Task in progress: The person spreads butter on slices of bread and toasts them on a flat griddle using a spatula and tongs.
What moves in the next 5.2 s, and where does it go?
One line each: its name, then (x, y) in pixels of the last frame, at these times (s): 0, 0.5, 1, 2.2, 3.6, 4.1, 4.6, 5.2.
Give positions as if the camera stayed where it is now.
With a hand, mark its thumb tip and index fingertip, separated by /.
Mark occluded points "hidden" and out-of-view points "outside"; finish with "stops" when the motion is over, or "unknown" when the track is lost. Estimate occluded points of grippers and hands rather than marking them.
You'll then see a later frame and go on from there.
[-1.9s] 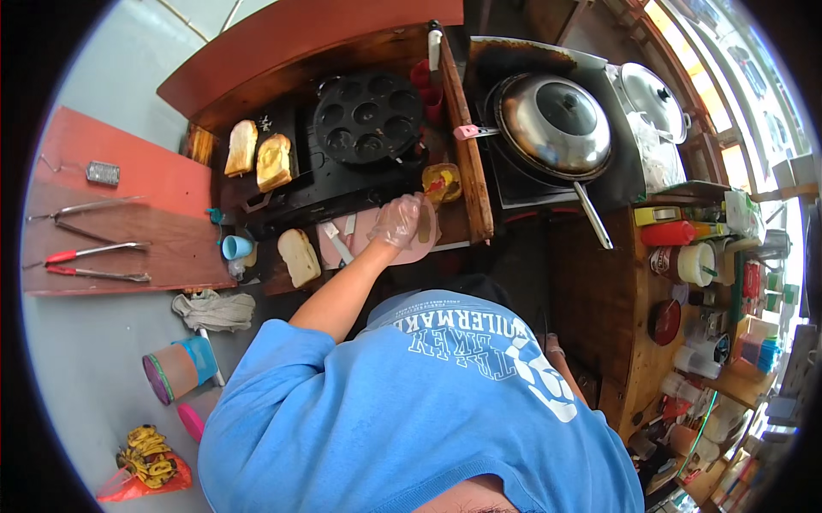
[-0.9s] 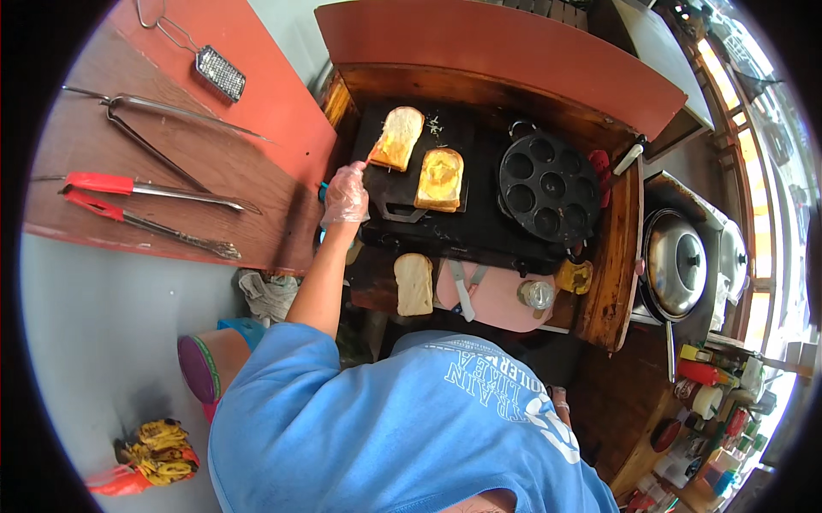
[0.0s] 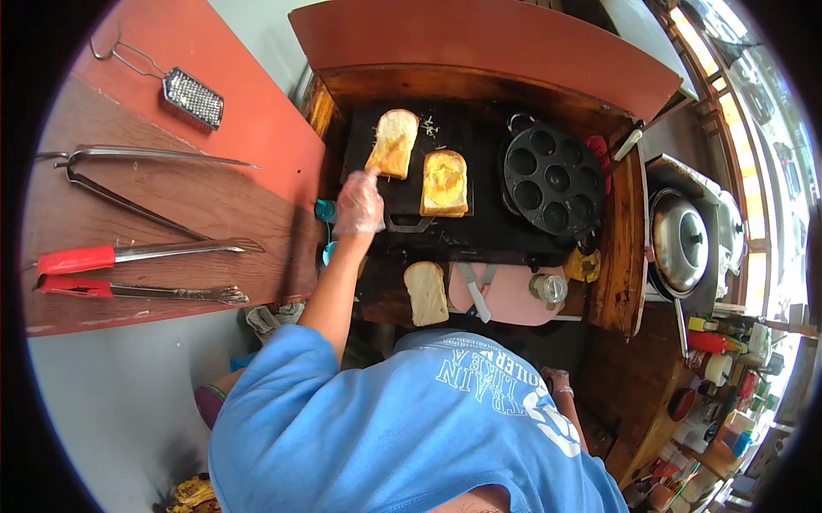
red spatula: (384, 156) (392, 148) (381, 127) (396, 163) (363, 156) (376, 139) (382, 127) (364, 171)
left hand: (370, 182)/(377, 168) (371, 170)/(379, 158) (366, 150)/(371, 139) (368, 172)/(372, 167) (352, 180)/(353, 179) (360, 153)/(361, 151) (366, 141)/(365, 142) (351, 197)/(354, 190)

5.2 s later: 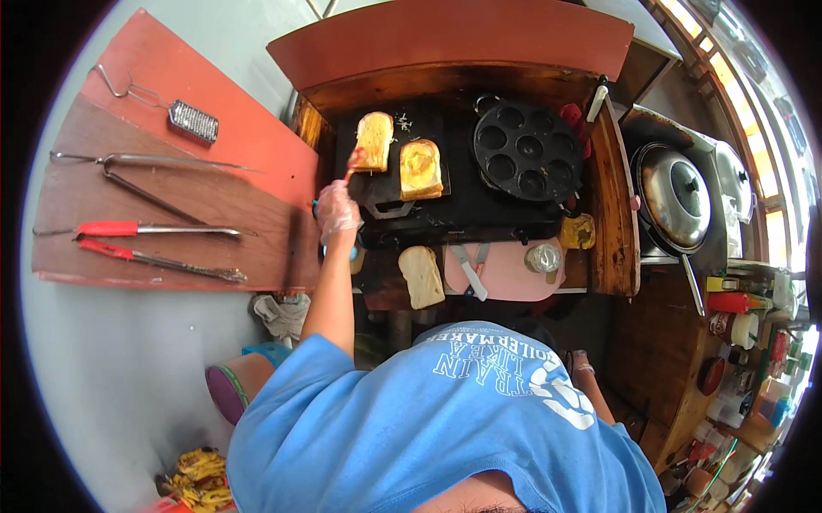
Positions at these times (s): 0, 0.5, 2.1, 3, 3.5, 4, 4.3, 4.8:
red spatula: (352, 168) (523, 240) (573, 243) (402, 112) (399, 143) (388, 163) (376, 179) (378, 183)
left hand: (342, 192)/(344, 186) (496, 255)/(497, 251) (567, 260)/(563, 254) (368, 132)/(367, 130) (390, 147)/(389, 154) (379, 172)/(378, 177) (364, 194)/(365, 194) (374, 194)/(375, 193)
right hand: (567, 358)/(565, 357) (588, 367)/(584, 360) (608, 370)/(607, 368) (579, 353)/(577, 349) (560, 382)/(560, 372) (558, 355)/(556, 348) (559, 358)/(558, 351) (569, 363)/(565, 350)

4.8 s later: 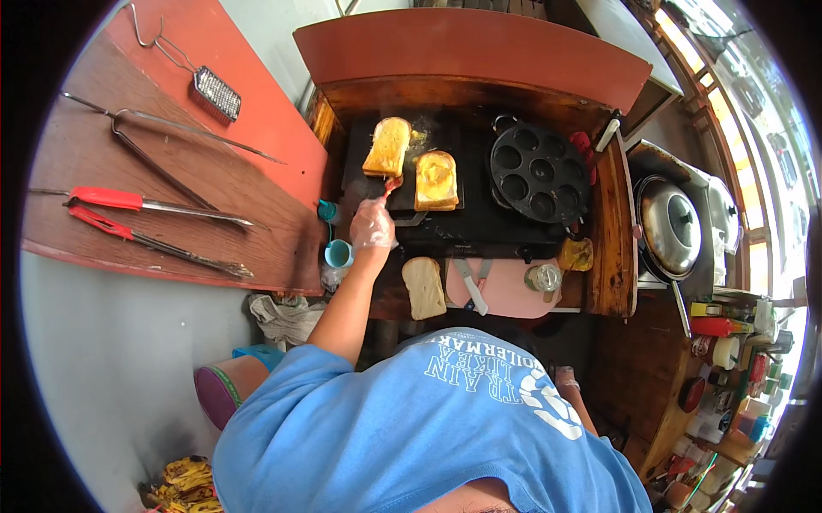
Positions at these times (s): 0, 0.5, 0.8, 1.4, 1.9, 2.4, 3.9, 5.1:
red spatula: (388, 191) (379, 190) (375, 206) (416, 207) (416, 157) (436, 175) (546, 263) (526, 264)
red-handled metal tongs: (150, 222) (150, 222) (150, 222) (150, 222) (150, 222) (150, 222) (150, 222) (312, 240)
wide buttered toast sandwich: (435, 181) (435, 181) (435, 181) (432, 173) (421, 154) stops
left hand: (383, 201)/(383, 201) (376, 199)/(375, 200) (367, 221)/(366, 220) (392, 214)/(396, 210) (408, 179)/(407, 178) (420, 194)/(421, 190) (276, 252)/(273, 239) (289, 267)/(283, 266)
right hand: (555, 377)/(552, 365) (554, 377)/(552, 370) (551, 379)/(551, 371) (556, 374)/(555, 368) (569, 370)/(569, 367) (599, 349)/(599, 344) (544, 279)/(535, 279) (526, 279)/(516, 279)

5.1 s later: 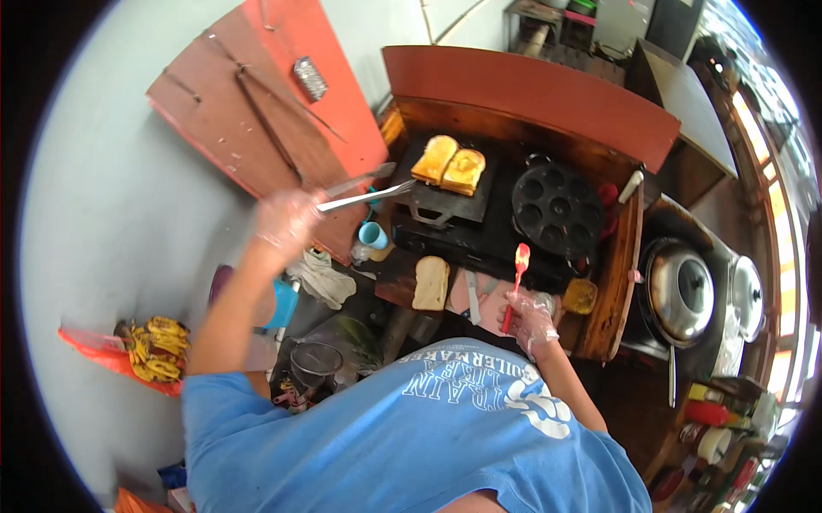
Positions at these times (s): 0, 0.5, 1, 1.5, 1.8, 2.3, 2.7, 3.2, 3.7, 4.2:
red spatula: (518, 280) (544, 292) (570, 303) (568, 306) (557, 303) (537, 294) (518, 276) (506, 272) (524, 272) (554, 265)
red-handled metal tongs: (344, 195) (452, 223) (460, 215) (435, 185) (443, 177) (379, 236) (368, 132) (294, 140) (234, 137) (239, 149)
wide buttered toast sandwich: (464, 172) (464, 172) (471, 171) (464, 149) (473, 161) (472, 169) stops
left hand: (320, 202)/(318, 204) (442, 245)/(444, 243) (460, 225)/(462, 241) (428, 200)/(418, 197) (422, 191)/(417, 179) (365, 269)/(361, 268) (318, 166)/(321, 153) (226, 114)/(241, 95) (247, 144)/(254, 123) (539, 283)/(542, 280)
right hand: (513, 292)/(506, 292) (537, 306)/(530, 308) (563, 320)/(557, 321) (562, 324)/(555, 325) (552, 321)/(545, 322) (532, 311)/(524, 312) (512, 292)/(506, 292) (502, 287)/(497, 288) (517, 285)/(513, 286) (537, 281)/(530, 286)

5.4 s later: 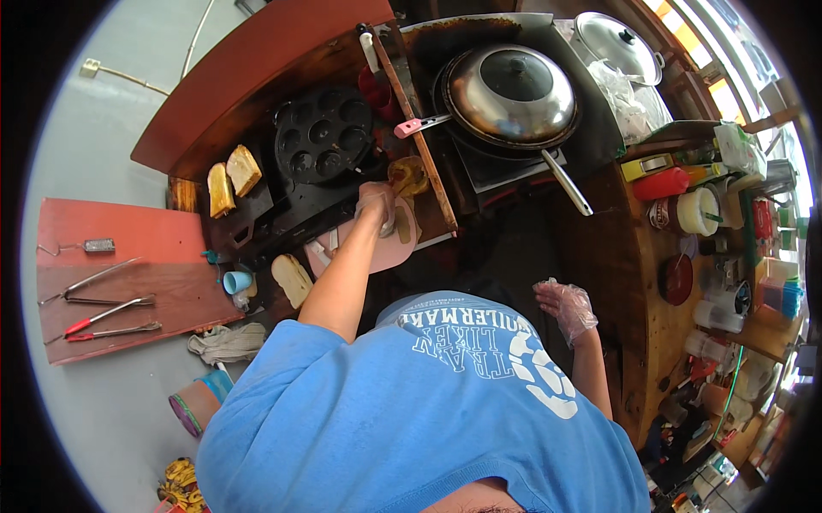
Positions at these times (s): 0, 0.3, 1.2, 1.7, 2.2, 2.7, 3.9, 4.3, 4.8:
red spatula: (392, 183) (399, 187) (401, 186) (336, 220) (236, 179) (230, 174) (243, 183) (236, 173) (249, 187)
left hand: (390, 190)/(390, 190) (395, 185)/(392, 187) (396, 186)/(399, 183) (322, 245)/(331, 233) (231, 198)/(229, 201) (223, 191)/(227, 185) (227, 189)/(235, 181) (226, 184)/(234, 175) (227, 194)/(238, 185)
right hand: (552, 279)/(543, 283) (555, 273)/(546, 277) (545, 271)/(538, 274) (515, 252)/(511, 256) (445, 169)/(452, 168) (447, 160)/(458, 162) stops

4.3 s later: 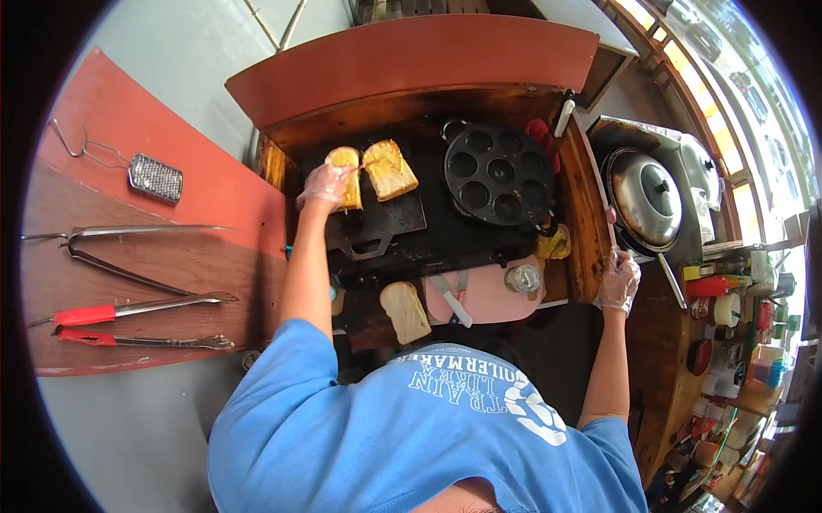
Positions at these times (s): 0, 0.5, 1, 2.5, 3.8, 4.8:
red spatula: (361, 167) (374, 190) (374, 181) (390, 228) (509, 267) (509, 279)
left hand: (344, 175)/(357, 168) (344, 187)/(360, 182) (349, 200)/(360, 193) (383, 262)/(384, 255) (506, 290)/(500, 286) (514, 300)/(506, 297)
right hand: (613, 246)/(616, 251) (612, 250)/(615, 253) (613, 251)/(616, 254) (602, 246)/(603, 239) (584, 257)/(580, 257) (579, 258)/(577, 255)

